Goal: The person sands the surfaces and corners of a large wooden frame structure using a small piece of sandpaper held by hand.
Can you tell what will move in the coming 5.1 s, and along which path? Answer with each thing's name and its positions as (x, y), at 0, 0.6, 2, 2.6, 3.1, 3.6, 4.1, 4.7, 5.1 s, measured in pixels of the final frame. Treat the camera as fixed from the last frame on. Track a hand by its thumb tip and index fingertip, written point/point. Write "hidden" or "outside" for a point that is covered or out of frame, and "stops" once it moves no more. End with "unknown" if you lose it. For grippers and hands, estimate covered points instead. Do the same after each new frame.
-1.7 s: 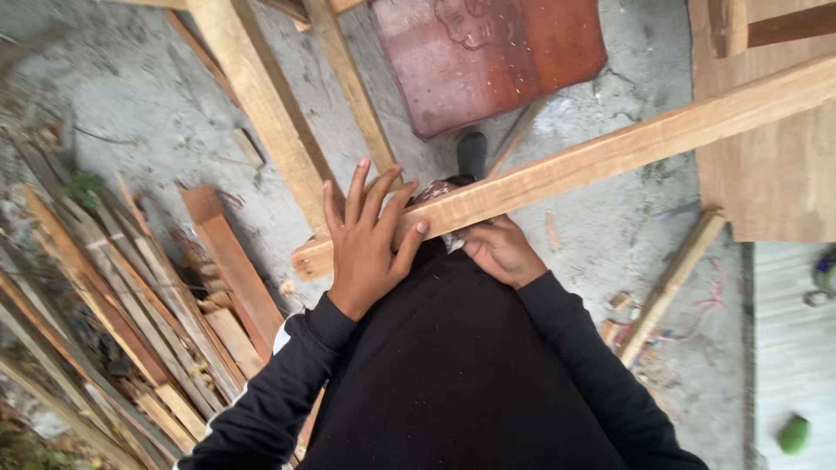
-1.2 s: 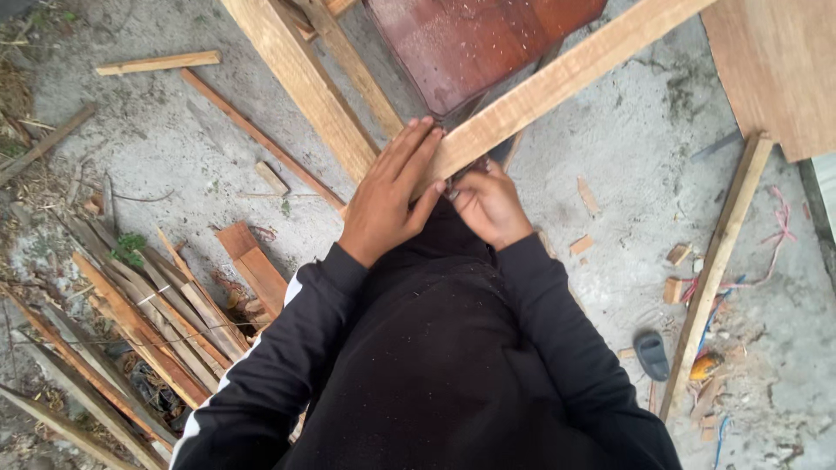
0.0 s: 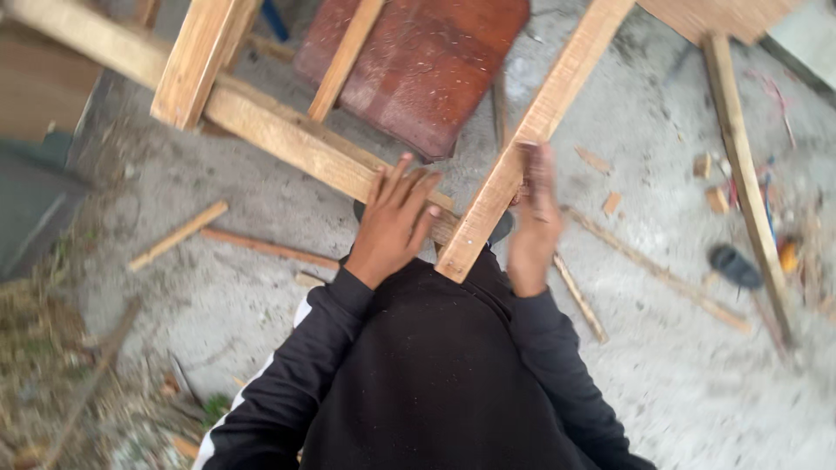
small maroon sandpaper piece: (528, 163) (500, 206) (495, 216) (474, 224) (473, 216) (474, 219) (473, 219) (436, 194) (440, 187)
left hand: (435, 211)/(435, 175) (407, 230)/(421, 203) (381, 162)/(395, 139) (373, 158)/(389, 144) (371, 156)/(387, 140) (375, 153)/(390, 138) (374, 154)/(389, 140) (375, 153)/(387, 139) (363, 150)/(378, 133)
right hand: (522, 193)/(539, 156) (453, 219)/(467, 191) (490, 221)/(473, 212) (473, 233)/(474, 219) (482, 245)/(474, 220) (484, 231)/(479, 211) (479, 222)/(477, 201) (437, 213)/(430, 190) (430, 219)/(432, 182)

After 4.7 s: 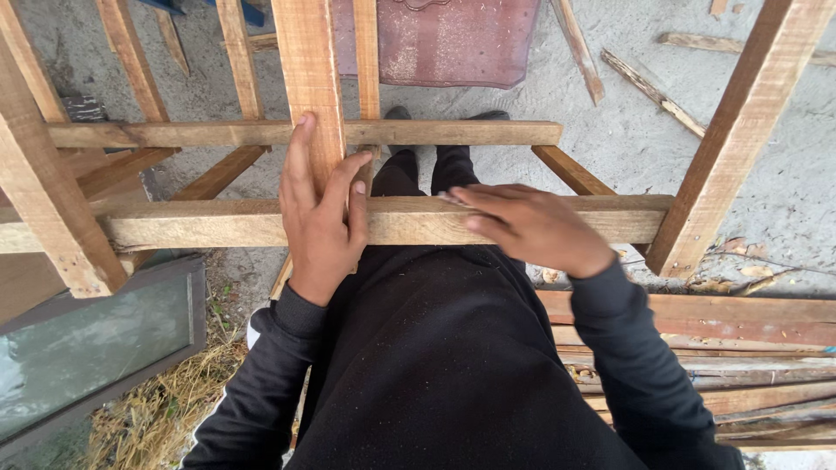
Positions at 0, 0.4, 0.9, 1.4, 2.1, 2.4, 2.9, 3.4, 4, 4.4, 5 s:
small maroon sandpaper piece: (457, 200) (458, 192) (483, 186) (419, 190) (526, 193) (551, 191) (539, 193) (513, 188) (472, 178) (518, 196) (505, 200)
left hand: (356, 182)/(364, 159) (341, 183)/(350, 157) (333, 185)/(343, 159) (323, 181)/(332, 156) (328, 167)/(339, 142) (336, 160)/(347, 138) (341, 157)/(353, 135) (342, 152)/(352, 131) (343, 150)/(354, 130) (335, 148)/(345, 126) (341, 147)/(353, 125)
right hand: (465, 229)/(450, 193) (455, 246)/(447, 186) (482, 240)/(486, 185) (418, 252)/(415, 188) (519, 201)/(539, 203) (551, 174)/(575, 224) (523, 213)/(541, 188) (489, 212)/(510, 182) (435, 236)/(474, 179) (455, 242)/(509, 193) (463, 244)/(504, 197)

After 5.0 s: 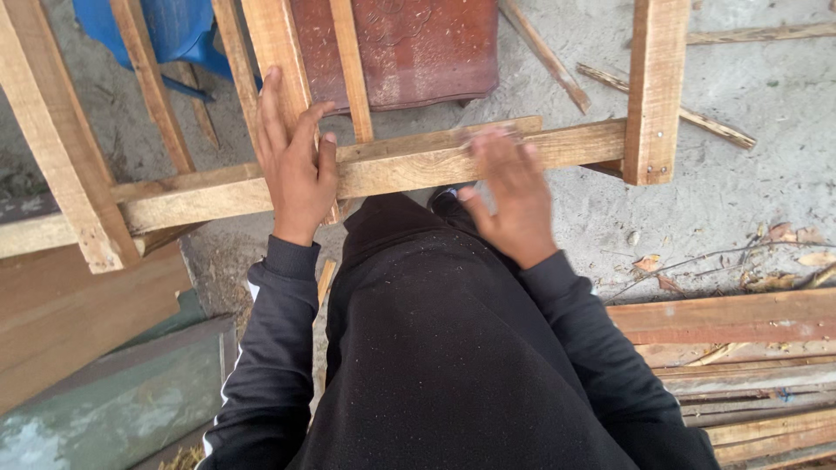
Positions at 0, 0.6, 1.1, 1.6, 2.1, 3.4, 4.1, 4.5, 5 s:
small maroon sandpaper piece: (486, 136) (475, 136) (557, 147) (555, 140) (522, 160) (465, 185) (476, 182) (587, 147) (598, 155)
left hand: (327, 139)/(331, 113) (368, 151)/(380, 124) (417, 147)/(434, 121) (451, 159)/(458, 139) (434, 142)/(446, 137) (444, 147)/(450, 132) (458, 140)/(462, 129) (452, 133)/(452, 123) (447, 127)/(449, 120)
right hand: (463, 189)/(485, 135) (462, 173)/(475, 128) (545, 162)/(552, 137) (550, 148)/(558, 150) (510, 170)/(516, 162) (447, 194)/(440, 193) (475, 181)/(462, 176) (567, 154)/(553, 148) (577, 165)/(569, 168)

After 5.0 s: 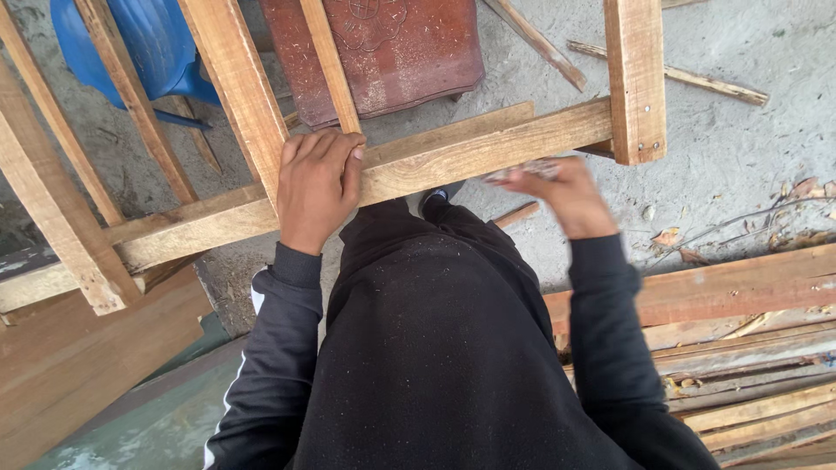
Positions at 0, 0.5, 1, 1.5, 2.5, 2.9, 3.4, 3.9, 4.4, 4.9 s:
small maroon sandpaper piece: (533, 170) (568, 171) (438, 193) (430, 184) (369, 133) (302, 169) (286, 166) (262, 180) (283, 183) (317, 159)
left hand: (354, 149)/(360, 141) (360, 150)/(366, 143) (350, 142)/(356, 135) (198, 180)/(204, 168) (179, 174)/(191, 148) (176, 171)/(188, 153) (184, 176)/(194, 162) (178, 172)/(194, 160) (190, 175)/(210, 164) (206, 158)/(214, 148)
right hand: (511, 181)/(506, 183) (559, 171)/(547, 171) (436, 191)/(427, 187) (420, 180)/(412, 194) (359, 160)/(376, 163) (299, 186)/(312, 162) (273, 182)/(293, 183) (256, 188)/(272, 194) (277, 191)/(297, 206) (294, 180)/(293, 151)

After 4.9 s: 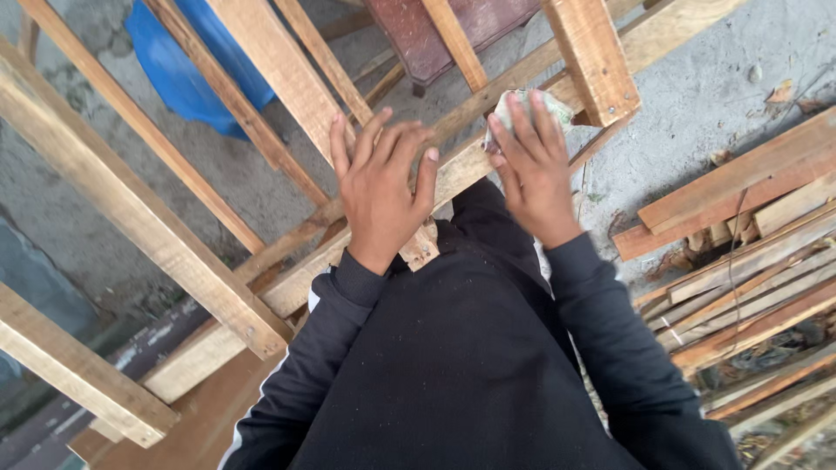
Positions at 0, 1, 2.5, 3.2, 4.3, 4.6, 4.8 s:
small maroon sandpaper piece: (525, 117) (563, 170) (573, 169) (582, 161) (581, 148) stops
left hand: (429, 150)/(428, 137) (460, 157)/(460, 149) (460, 154)/(462, 148) (457, 156)/(459, 150) (459, 150)/(463, 143) stops
right hand: (498, 151)/(493, 119) (564, 172)/(569, 163) (584, 158)/(570, 163) (576, 166)/(580, 152) (570, 148)/(582, 134) (563, 161)/(591, 135) (559, 163)/(576, 138)

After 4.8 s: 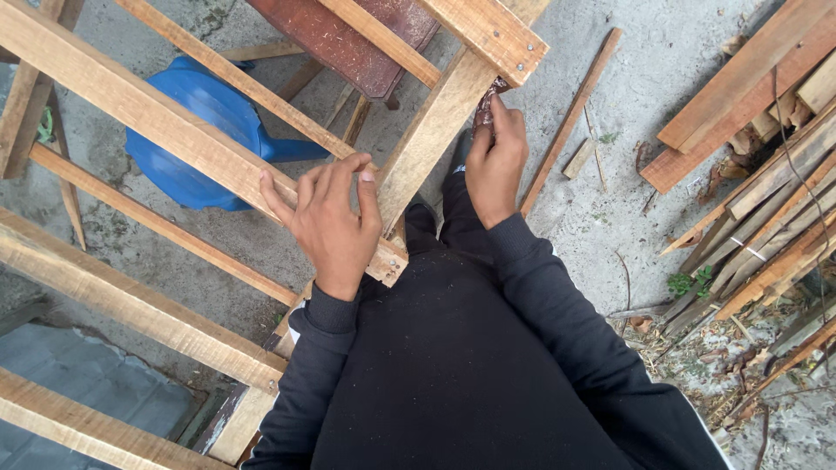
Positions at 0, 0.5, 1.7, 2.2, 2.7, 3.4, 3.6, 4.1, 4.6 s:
small maroon sandpaper piece: (489, 104) (446, 162) (372, 212) (309, 259) (295, 260) (275, 290) (281, 286) (260, 318) hidden
left hand: (365, 169)/(368, 163) (367, 169)/(371, 161) (322, 175)/(330, 164) (200, 328)/(201, 315) (219, 329)/(196, 313) (234, 315)/(235, 297) (227, 313)/(228, 294) (220, 312)/(229, 298) (214, 317)/(221, 306)
right hand: (483, 130)/(485, 101) (444, 175)/(441, 166) (390, 224)/(356, 201) (336, 261)/(295, 255) (315, 276)/(295, 256) (268, 299)/(287, 282) (279, 299)/(308, 286) (253, 319)/(279, 308) (259, 319)/(284, 302)

